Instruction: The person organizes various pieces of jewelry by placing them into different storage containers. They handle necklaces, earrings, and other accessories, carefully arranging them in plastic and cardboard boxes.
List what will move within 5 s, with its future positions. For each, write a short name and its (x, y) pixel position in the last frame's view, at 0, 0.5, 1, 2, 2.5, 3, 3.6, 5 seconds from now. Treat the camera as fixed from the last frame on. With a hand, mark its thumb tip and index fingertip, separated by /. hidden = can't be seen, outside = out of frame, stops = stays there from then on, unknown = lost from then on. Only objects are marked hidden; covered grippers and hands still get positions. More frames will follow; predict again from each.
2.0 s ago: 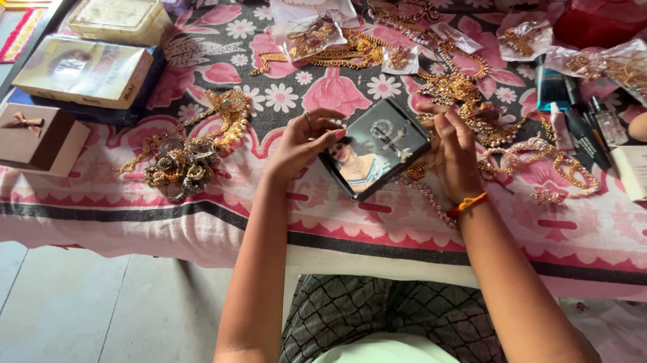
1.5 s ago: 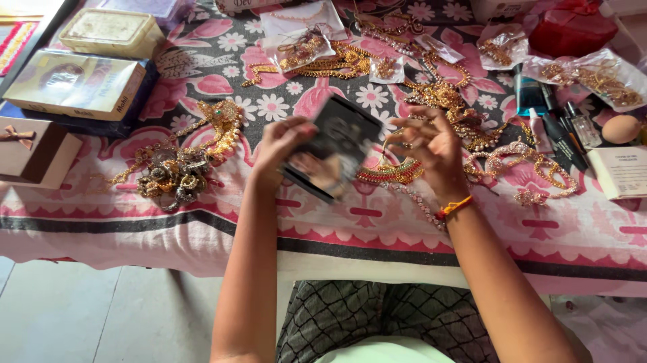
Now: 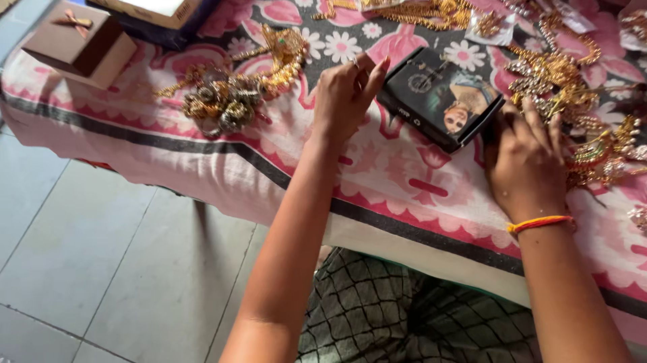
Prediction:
black cardboard jewelry box with woman's picture: (442, 98) (446, 100) (438, 88) (443, 88) (442, 78) (453, 73) (462, 78) (443, 92)
left hand: (386, 65)/(374, 77) (417, 136)/(417, 55) (403, 129)/(407, 48) (405, 122)/(403, 36) (393, 113)/(392, 33) (395, 102)/(399, 61) (394, 87)/(398, 62) (375, 74)/(393, 23)
right hand: (509, 137)/(503, 115) (476, 136)/(498, 94) (467, 135)/(468, 83) (498, 63)/(504, 56) (485, 72)/(493, 50) (488, 76)/(511, 44) (507, 94)/(532, 67) (533, 87)/(561, 67)

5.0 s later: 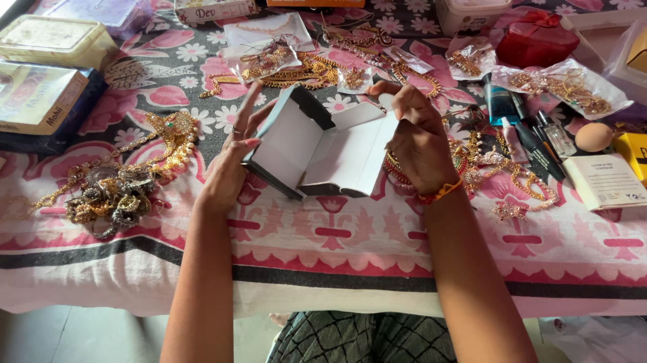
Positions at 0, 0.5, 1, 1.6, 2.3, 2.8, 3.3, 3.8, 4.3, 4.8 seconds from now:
black cardboard jewelry box with woman's picture: (318, 146) (324, 151) (316, 175) (263, 116) (302, 118) (320, 125) (327, 129) (325, 133) stops
left hand: (252, 141)/(264, 94) (269, 140)/(272, 134) (261, 134)/(262, 125) (233, 130)/(225, 108) (266, 144)/(261, 113) (288, 168)/(285, 131) (285, 163)/(281, 128) (295, 185)/(288, 120) (297, 185)/(285, 117) (304, 194)/(291, 123)
right hand: (387, 132)/(399, 115) (419, 110)/(418, 106) (416, 122)/(410, 119) (402, 102)/(388, 108) (345, 154)/(345, 106) (354, 137)/(384, 78) (360, 143)/(385, 74) (356, 148)/(380, 77) (350, 145)/(370, 87) (347, 135)/(358, 100)

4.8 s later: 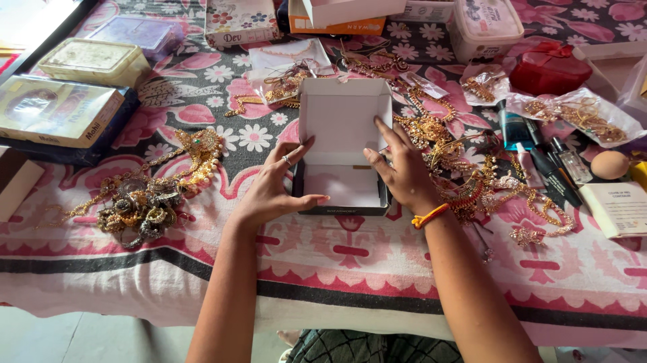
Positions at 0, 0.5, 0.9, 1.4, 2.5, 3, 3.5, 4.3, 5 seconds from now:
black cardboard jewelry box with woman's picture: (343, 149) (308, 121) (312, 138) (309, 135) (316, 139) (317, 140) (321, 149) stops
left hand: (323, 205)/(313, 138) (309, 171)/(281, 127) (297, 161)/(289, 131) (293, 157)/(278, 119) (292, 164)/(276, 120) (289, 164)/(274, 121) (295, 165)/(280, 123) (303, 169)/(279, 117) (300, 174)/(277, 119)
right hand: (365, 150)/(376, 118) (414, 127)/(411, 115) (424, 131)/(417, 117) (408, 134)/(403, 127) (372, 152)/(374, 135) (368, 166)/(366, 144) (360, 179)/(360, 131) (357, 172)/(367, 122) (355, 170)/(368, 125)

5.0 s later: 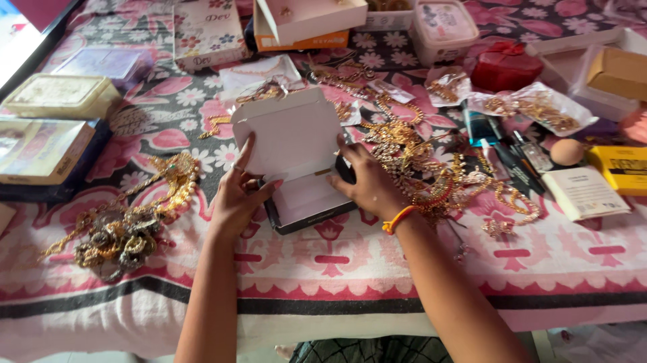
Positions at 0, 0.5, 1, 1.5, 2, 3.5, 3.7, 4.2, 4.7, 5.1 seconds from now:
black cardboard jewelry box with woman's picture: (298, 163) (281, 149) (281, 150) (285, 151) (286, 150) (290, 159) (294, 159) (292, 158) (294, 158) (299, 159)
large clear packet with gold necklace: (551, 110) (551, 110) (551, 110) (551, 110) (520, 106) (327, 179) (321, 171) (351, 142) (369, 144) (368, 149)
left hand: (277, 188)/(250, 138) (268, 175)/(237, 133) (266, 179)/(234, 134) (269, 181)/(239, 133) (269, 184)/(239, 136) (275, 188)/(246, 137) (277, 191)/(246, 138) (275, 191)/(246, 136) (276, 191)/(246, 137) (279, 193)/(256, 142)
right hand: (330, 180)/(339, 136) (415, 169)/(413, 138) (518, 178)/(517, 170) (575, 122)/(605, 109) (555, 113)/(576, 110) (446, 158)/(442, 148) (444, 162)/(443, 152) (466, 155)/(467, 153) (461, 154)/(464, 149) (456, 151)/(463, 150)

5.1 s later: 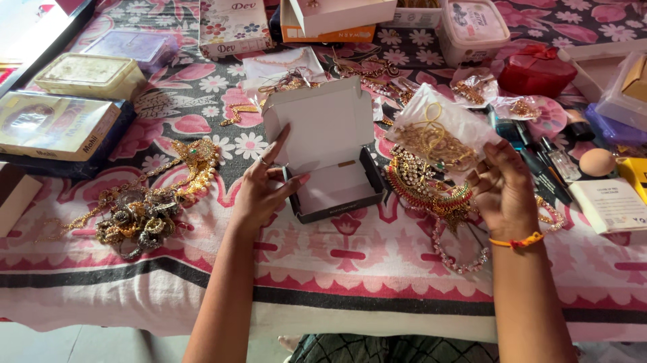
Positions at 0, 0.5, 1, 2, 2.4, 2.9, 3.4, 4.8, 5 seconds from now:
black cardboard jewelry box with woman's picture: (326, 151) (332, 157) (332, 157) (330, 153) (323, 146) (324, 135) (326, 140) stops
large clear packet with gold necklace: (441, 135) (428, 132) (415, 132) (435, 135) (419, 171) (333, 159) (336, 176) (320, 184) (322, 186)
left hand: (303, 184)/(283, 132) (297, 201)/(294, 174) (338, 215)/(344, 191) (284, 149)/(299, 133) (262, 133)/(286, 117) (262, 127)/(279, 112) (241, 105)/(289, 108) (246, 106)/(289, 115) (248, 106)/(289, 115)
right hand: (491, 150)/(498, 150) (483, 147)/(488, 143) (473, 144)/(473, 139) (487, 151)/(491, 149) (474, 164)/(474, 143) (369, 139)/(365, 130) (367, 151)/(364, 139) (313, 212)/(308, 173) (315, 215)/(313, 182)

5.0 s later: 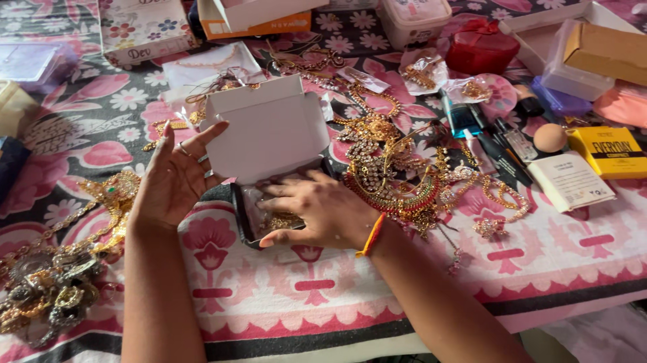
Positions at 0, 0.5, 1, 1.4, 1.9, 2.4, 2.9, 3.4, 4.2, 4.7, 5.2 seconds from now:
black cardboard jewelry box with woman's picture: (271, 156) (275, 158) (274, 159) (274, 160) (274, 161) (274, 166) (272, 167) (258, 187) stops
small clear packet with gold earrings: (469, 90) (469, 90) (468, 89) (474, 88) (497, 70) (367, 34) (301, 147) (310, 123) (279, 155) (295, 188) (304, 186)
left hand: (168, 127)/(226, 128) (168, 123)/(224, 125) (170, 126)/(224, 126) (168, 127)/(222, 125) (168, 127)/(224, 126) (174, 132)/(228, 128) (217, 142)/(237, 121) (238, 151)/(214, 123) (275, 170)/(276, 153) (288, 184)/(286, 174) (287, 177)/(291, 168)
right hand: (269, 250)/(265, 206) (416, 108)/(419, 97) (454, 103)/(458, 90) (472, 105)/(470, 99) (477, 96)/(490, 77) (380, 119)/(383, 73) (346, 140)/(319, 126) (360, 134)/(337, 122) (323, 150)/(308, 156) (316, 172)/(305, 162) (323, 173)/(321, 155)

